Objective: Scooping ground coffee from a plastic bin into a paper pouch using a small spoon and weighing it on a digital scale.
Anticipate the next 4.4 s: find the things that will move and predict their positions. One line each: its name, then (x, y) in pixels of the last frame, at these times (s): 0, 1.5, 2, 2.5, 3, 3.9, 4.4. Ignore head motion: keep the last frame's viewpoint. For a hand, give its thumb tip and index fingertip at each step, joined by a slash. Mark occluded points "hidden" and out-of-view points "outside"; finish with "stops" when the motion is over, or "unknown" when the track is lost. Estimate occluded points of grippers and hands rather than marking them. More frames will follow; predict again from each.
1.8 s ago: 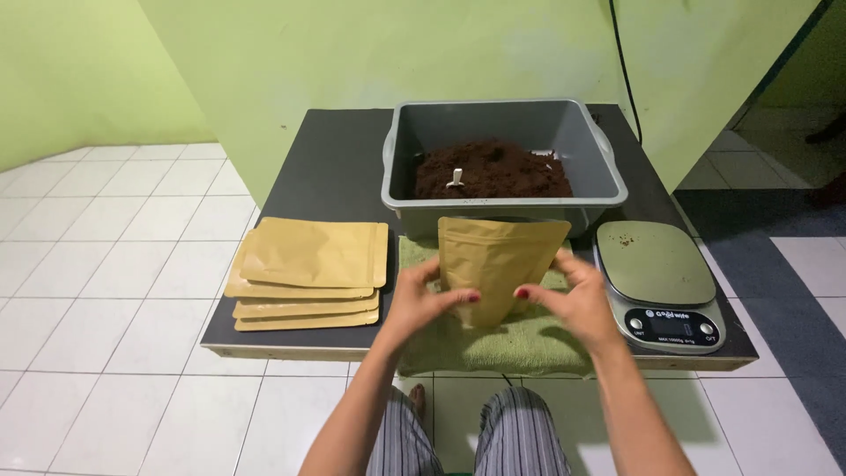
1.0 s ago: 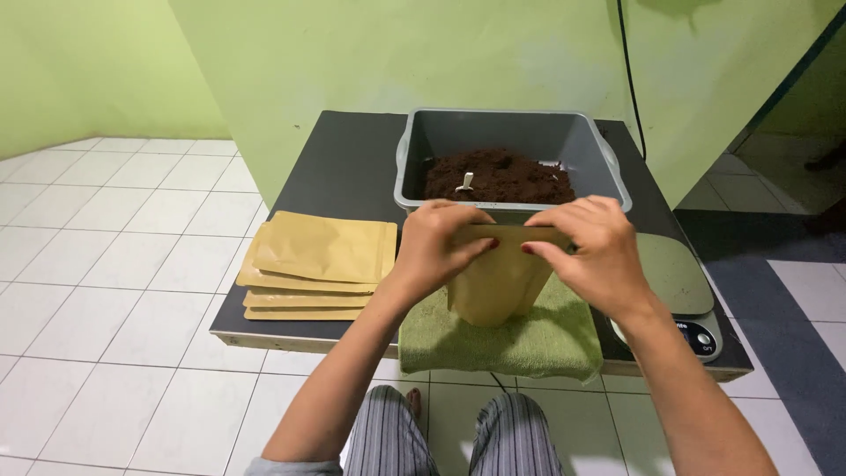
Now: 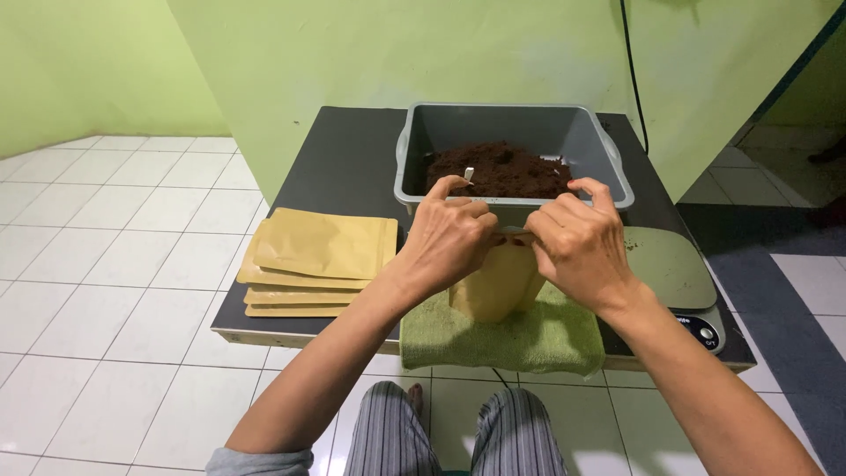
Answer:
left hand: (495, 227)/(485, 233) (454, 232)/(453, 241) (458, 231)/(449, 232) (455, 230)/(452, 231) (454, 244)/(456, 257) (455, 280)/(452, 287) (457, 293)/(450, 298)
right hand: (535, 227)/(534, 234) (552, 229)/(562, 240) (557, 239)/(561, 232) (554, 235)/(553, 238) (545, 264)/(541, 266) (524, 290)/(524, 297) (521, 306)/(516, 295)

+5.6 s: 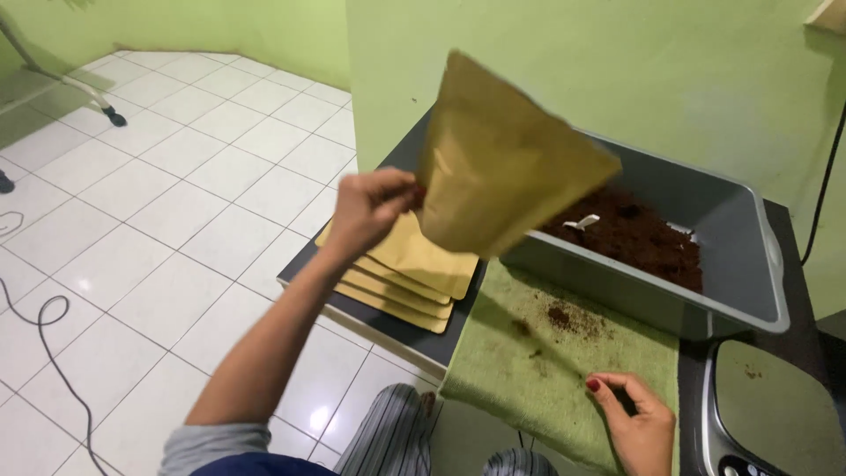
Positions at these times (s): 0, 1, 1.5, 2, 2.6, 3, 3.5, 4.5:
brown paper pouch: (500, 161) (513, 81) (500, 89) stops
brown paper pouch: (412, 251) (412, 251) (412, 251) (412, 251) (412, 251) (407, 234) (399, 235) (412, 274)
left hand: (419, 195)/(424, 194) (465, 109)/(467, 107) (462, 111)/(454, 101) (440, 93)/(440, 82) (432, 260)/(432, 233) (485, 283)/(454, 259) (470, 288)/(447, 263) (397, 369)/(406, 365)

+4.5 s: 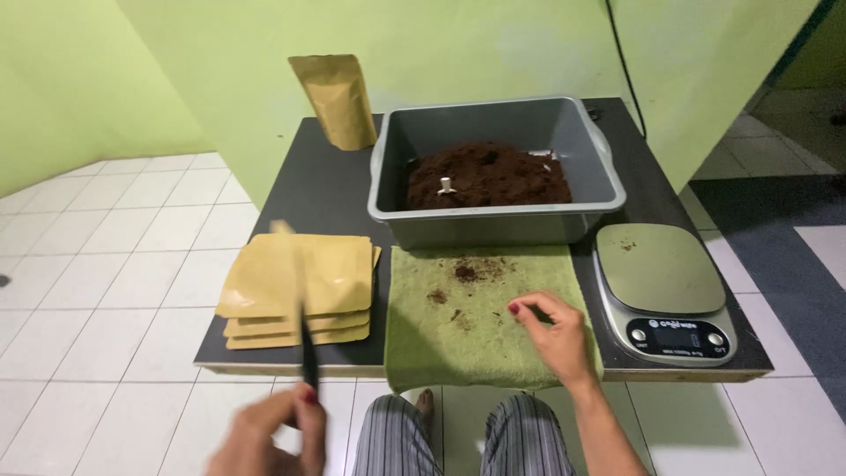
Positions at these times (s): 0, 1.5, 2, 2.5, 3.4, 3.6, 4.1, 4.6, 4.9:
brown paper pouch: (297, 304) (429, 350) (425, 349) (425, 336) (433, 351) (438, 356) (459, 356) (458, 343) (454, 356)
left hand: (301, 396)/(310, 388) (371, 348)/(483, 336) (389, 333)/(456, 319) (375, 321)/(452, 300) (358, 340)/(405, 293) (346, 339)/(395, 290) (363, 312)/(366, 319) (382, 305)/(392, 308) (416, 411)/(397, 294)
right hand: (515, 314)/(512, 309) (459, 425)/(451, 400) (469, 404)/(451, 386) (470, 372)/(479, 370) (473, 410)/(497, 430) (479, 420)/(496, 418) (497, 412)/(506, 416) (483, 404)/(509, 420) (495, 428)/(501, 431)

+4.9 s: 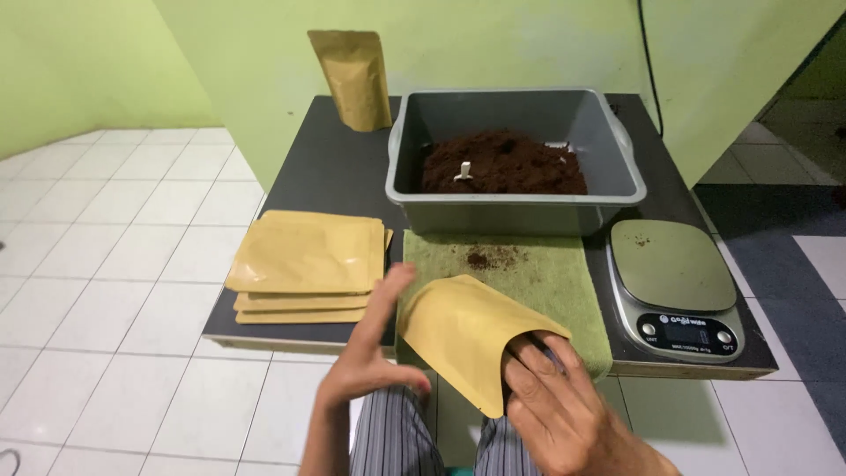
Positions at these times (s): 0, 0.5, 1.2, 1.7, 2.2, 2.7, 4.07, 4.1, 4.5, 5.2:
brown paper pouch: (473, 336) (496, 317) (507, 262) (507, 262) (468, 263) (405, 223) (407, 249) (405, 249) (411, 248) (431, 244)
small white spoon: (464, 172) (464, 172) (464, 172) (464, 172) (464, 172) (464, 172) (422, 145) (421, 150) (472, 142) (490, 132)
left hand: (432, 387)/(416, 272) (399, 350)/(471, 278) (439, 305)/(438, 314) (435, 312)/(434, 318) (515, 291)/(425, 269) (454, 254)/(360, 217) (458, 281)/(368, 251) (458, 281)/(367, 250) (464, 283)/(371, 246) (472, 281)/(387, 235)
right hand: (518, 405)/(520, 410) (563, 327)/(568, 295) (571, 256)/(583, 250) (573, 244)/(584, 256) (506, 267)/(521, 263) (572, 173)/(563, 181) (441, 134)/(447, 142) (438, 137)/(444, 147) (505, 132)/(483, 131) (539, 123)/(505, 122)

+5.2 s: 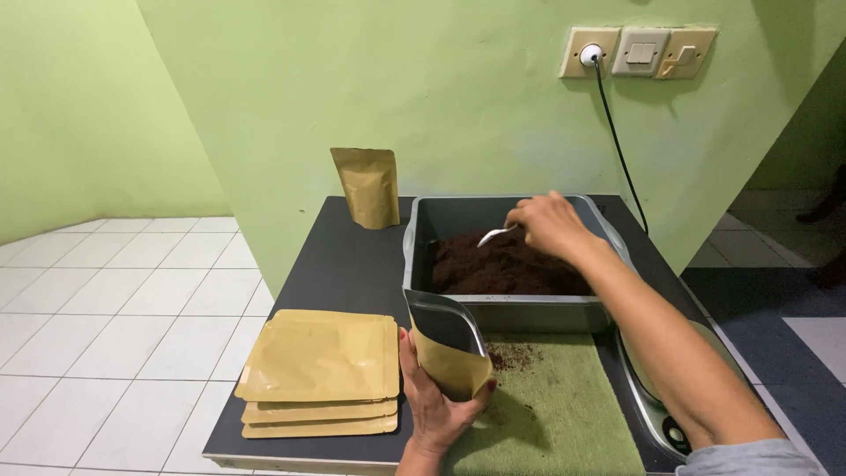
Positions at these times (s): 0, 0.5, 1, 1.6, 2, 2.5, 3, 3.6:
brown paper pouch: (449, 346) (444, 344) (445, 335) (458, 324) (461, 315) (464, 309) (477, 310) (480, 304)
small white spoon: (494, 234) (507, 248) (532, 244) (528, 262) (534, 241) (536, 230) (555, 240) (554, 229)
left hand: (492, 385)/(406, 338) (494, 391)/(394, 342) (480, 375)/(395, 341) (474, 362)/(406, 326) (483, 361)/(413, 320) (487, 360)/(416, 314) (510, 359)/(423, 294) (493, 349)/(447, 309)
right hand: (539, 227)/(508, 225) (540, 243)/(523, 246) (560, 241)/(549, 239) (545, 256)/(531, 266) (553, 235)/(542, 242) (550, 222)/(551, 229) (568, 232)/(568, 238) (567, 221)/(565, 225)

